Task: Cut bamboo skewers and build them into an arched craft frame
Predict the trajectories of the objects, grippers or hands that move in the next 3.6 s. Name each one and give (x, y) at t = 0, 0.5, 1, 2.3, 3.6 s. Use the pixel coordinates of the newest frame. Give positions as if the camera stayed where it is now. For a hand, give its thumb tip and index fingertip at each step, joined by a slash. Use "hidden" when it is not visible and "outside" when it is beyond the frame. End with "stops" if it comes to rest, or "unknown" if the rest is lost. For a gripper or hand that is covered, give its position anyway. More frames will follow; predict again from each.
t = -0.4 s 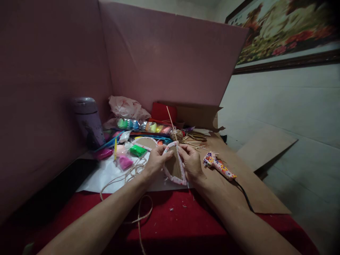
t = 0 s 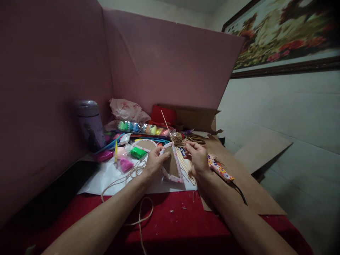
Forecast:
pink-edged cardboard semicircle with skewer: (172, 164) (170, 165) (170, 164) (176, 171) (176, 171)
floral hot glue gun: (216, 165) (212, 165) (214, 164) (200, 154) hidden
left hand: (172, 153)/(169, 151) (170, 154)/(169, 152) (170, 153)/(169, 151) (177, 159)/(176, 157) (176, 160)/(175, 158)
right hand: (186, 144)/(185, 143) (214, 162)/(210, 158) (221, 172)/(213, 167) (189, 163)/(201, 169) unknown

